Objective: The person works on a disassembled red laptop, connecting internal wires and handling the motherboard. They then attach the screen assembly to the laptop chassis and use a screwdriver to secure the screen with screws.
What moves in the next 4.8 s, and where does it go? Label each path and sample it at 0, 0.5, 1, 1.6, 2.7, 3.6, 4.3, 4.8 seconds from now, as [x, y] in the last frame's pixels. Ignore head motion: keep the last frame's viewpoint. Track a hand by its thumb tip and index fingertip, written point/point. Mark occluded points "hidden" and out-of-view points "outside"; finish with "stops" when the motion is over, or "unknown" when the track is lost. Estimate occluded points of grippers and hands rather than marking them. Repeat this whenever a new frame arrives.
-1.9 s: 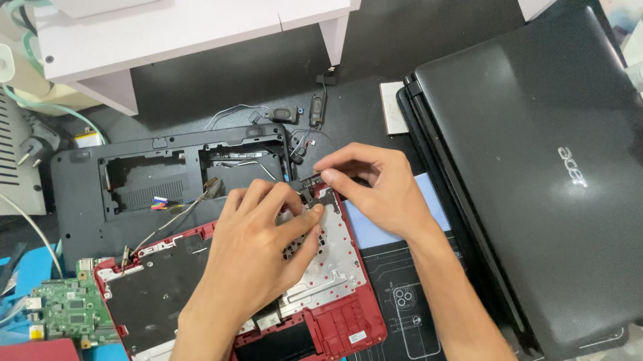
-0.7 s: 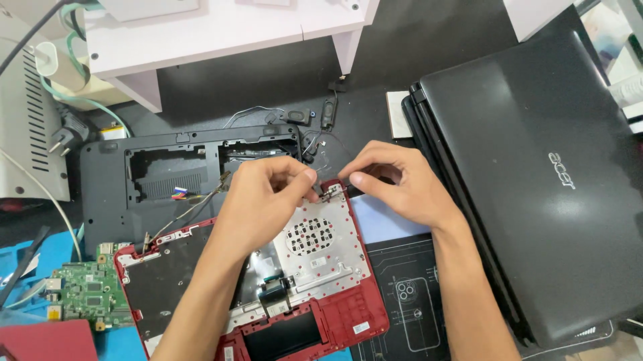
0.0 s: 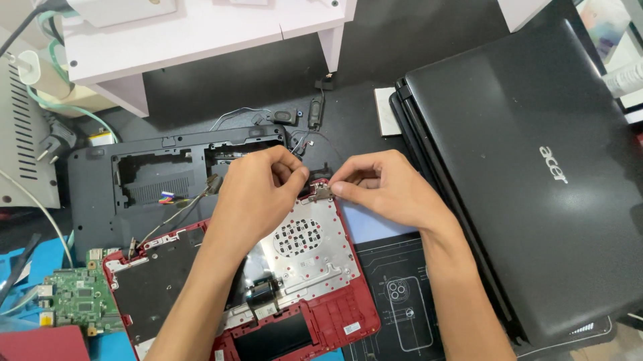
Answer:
small metal hinge bracket: [320, 189] [318, 190] [317, 196] [305, 180] [309, 182] [57, 320] [90, 305] [103, 282]
left hand: [304, 170]/[298, 173] [310, 178]/[312, 169] [312, 176]/[317, 160] [294, 185]/[299, 174] [281, 188]/[287, 172] [67, 335]/[46, 332] [101, 326]/[77, 323] [89, 306]/[84, 296]
right hand: [337, 191]/[332, 189] [335, 191]/[333, 187] [335, 205]/[332, 198] [337, 185]/[332, 173] [334, 210]/[328, 196] [314, 230]/[296, 212] [323, 227]/[308, 208] [322, 226]/[307, 209]

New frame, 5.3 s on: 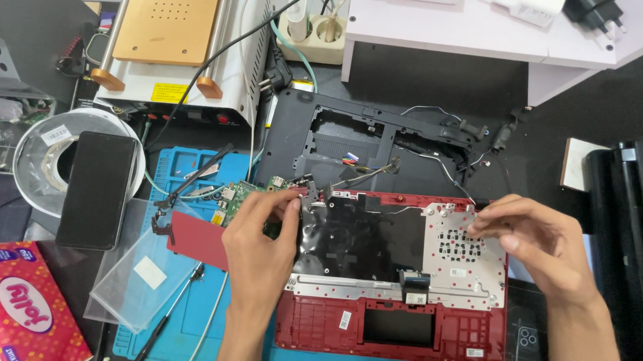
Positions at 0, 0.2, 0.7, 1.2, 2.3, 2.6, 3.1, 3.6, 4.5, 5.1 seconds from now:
small metal hinge bracket: [305, 193] [308, 197] [310, 201] [307, 198] [308, 199] stops
left hand: [294, 203]/[292, 192] [298, 209]/[294, 194] [309, 223]/[297, 197] [294, 213]/[290, 195] [296, 216]/[292, 189] [300, 220]/[293, 191] [301, 220]/[288, 191] [303, 225]/[290, 193] [301, 224]/[293, 199] [299, 221]/[294, 198]
right hand: [504, 239]/[485, 217] [505, 240]/[485, 218] [402, 226]/[396, 198] [323, 210]/[313, 183] [316, 212]/[312, 183] [316, 210]/[312, 183] [317, 213]/[314, 184] [318, 216]/[315, 187] [316, 215]/[312, 187] [320, 215]/[318, 190]

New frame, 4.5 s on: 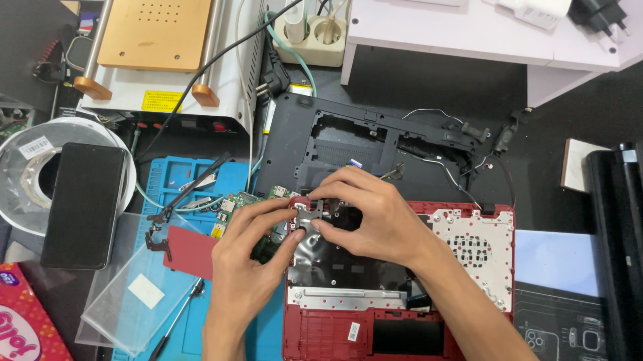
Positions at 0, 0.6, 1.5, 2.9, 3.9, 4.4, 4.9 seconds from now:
left hand: [302, 235]/[292, 210] [299, 233]/[293, 209] [294, 247]/[293, 234] [292, 261]/[305, 236] [291, 254]/[303, 235] [291, 253]/[301, 237] [291, 264]/[300, 245]
right hand: [317, 226]/[313, 198] [321, 226]/[318, 201] [331, 232]/[319, 213] [325, 239]/[322, 212] [324, 238]/[320, 211] [324, 241]/[323, 216] [326, 247]/[325, 221]

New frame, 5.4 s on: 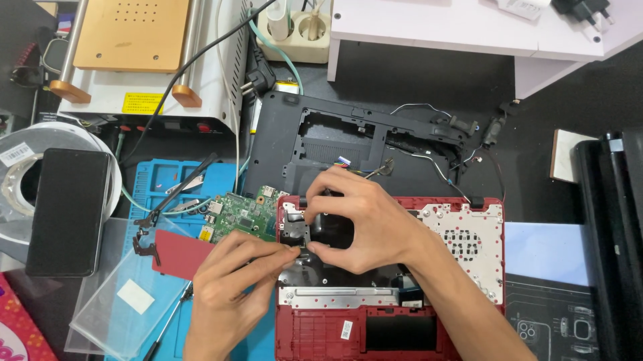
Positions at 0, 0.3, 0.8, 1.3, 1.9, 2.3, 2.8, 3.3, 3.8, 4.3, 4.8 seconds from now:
small metal hinge bracket: [294, 230] [296, 230] [280, 230] [292, 230] [296, 232] [301, 232] [301, 230] [298, 229] [298, 224] [296, 226] [296, 233]
left hand: [281, 268]/[292, 247] [284, 265]/[293, 246] [272, 250]/[269, 243] [279, 245]/[283, 244] [282, 256]/[286, 242] [289, 251]/[285, 243] [289, 251]/[284, 241] [292, 249]/[284, 237] [286, 246]/[283, 234] [283, 241]/[278, 232] [287, 256]/[286, 239]
right hand: [318, 248]/[316, 225] [317, 248]/[312, 221] [312, 244]/[305, 209] [308, 248]/[300, 212] [308, 257]/[300, 211] [311, 250]/[311, 220] [308, 249]/[297, 215] [308, 248]/[299, 202] [308, 246]/[300, 203] [312, 233]/[306, 210] [325, 252]/[322, 249]

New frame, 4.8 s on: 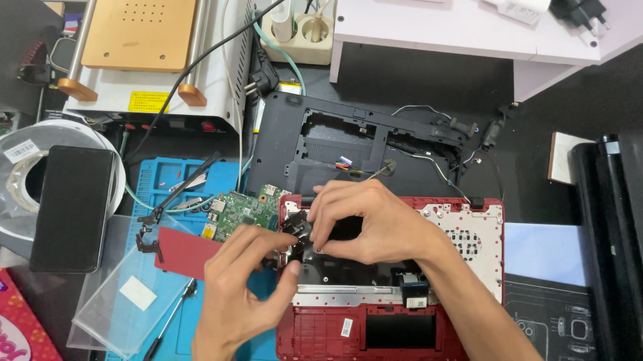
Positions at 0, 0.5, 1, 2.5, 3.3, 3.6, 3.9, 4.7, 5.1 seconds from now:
small metal hinge bracket: [296, 230] [297, 229] [300, 226] [290, 232] [293, 239] [288, 247] [286, 278] [229, 309] [225, 307]
left hand: [287, 253]/[287, 236] [298, 255]/[293, 239] [288, 256]/[288, 240] [277, 238]/[264, 238] [281, 243]/[279, 238] [279, 254]/[275, 247] [270, 273]/[274, 270] [215, 308]/[209, 306] [311, 357]/[278, 284]
right hand: [325, 249]/[321, 246] [322, 249]/[311, 224] [315, 240]/[313, 214] [307, 238]/[301, 226] [309, 251]/[302, 236] [305, 258]/[306, 251] [310, 283]/[309, 277] [502, 224]/[517, 197] [502, 256]/[511, 236]

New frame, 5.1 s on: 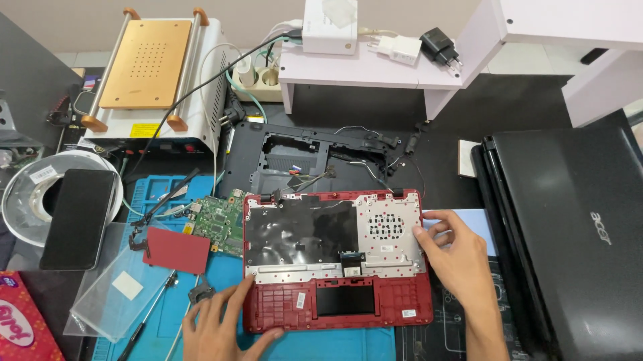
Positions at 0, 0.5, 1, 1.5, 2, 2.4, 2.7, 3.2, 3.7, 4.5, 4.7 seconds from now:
red laptop chassis with screen: [336, 259] [334, 257] [338, 242] [335, 183] [335, 201] [335, 260] [337, 268] [337, 266] [344, 260] [339, 248] [339, 248]
small metal hinge bracket: [202, 292] [202, 292] [202, 292] [202, 292] [202, 292] [202, 292] [202, 292] [202, 292] [204, 295] [303, 190] [307, 195]
left hand: [276, 332]/[248, 271] [275, 338]/[245, 293] [260, 291]/[222, 265] [218, 133]/[214, 129] [222, 193]/[211, 177] [242, 299]/[230, 266] [245, 308]/[247, 292] [246, 318]/[251, 302] [210, 311]/[196, 288] [288, 193]/[290, 188] [296, 197]/[299, 194]
right hand: [416, 230]/[425, 217] [418, 230]/[426, 215] [444, 206]/[428, 206] [412, 173]/[413, 149] [415, 192]/[412, 175] [427, 218]/[413, 204] [414, 196]/[409, 179] [400, 207]/[397, 196] [414, 209]/[412, 197] [318, 198]/[305, 184] [320, 196]/[305, 187]

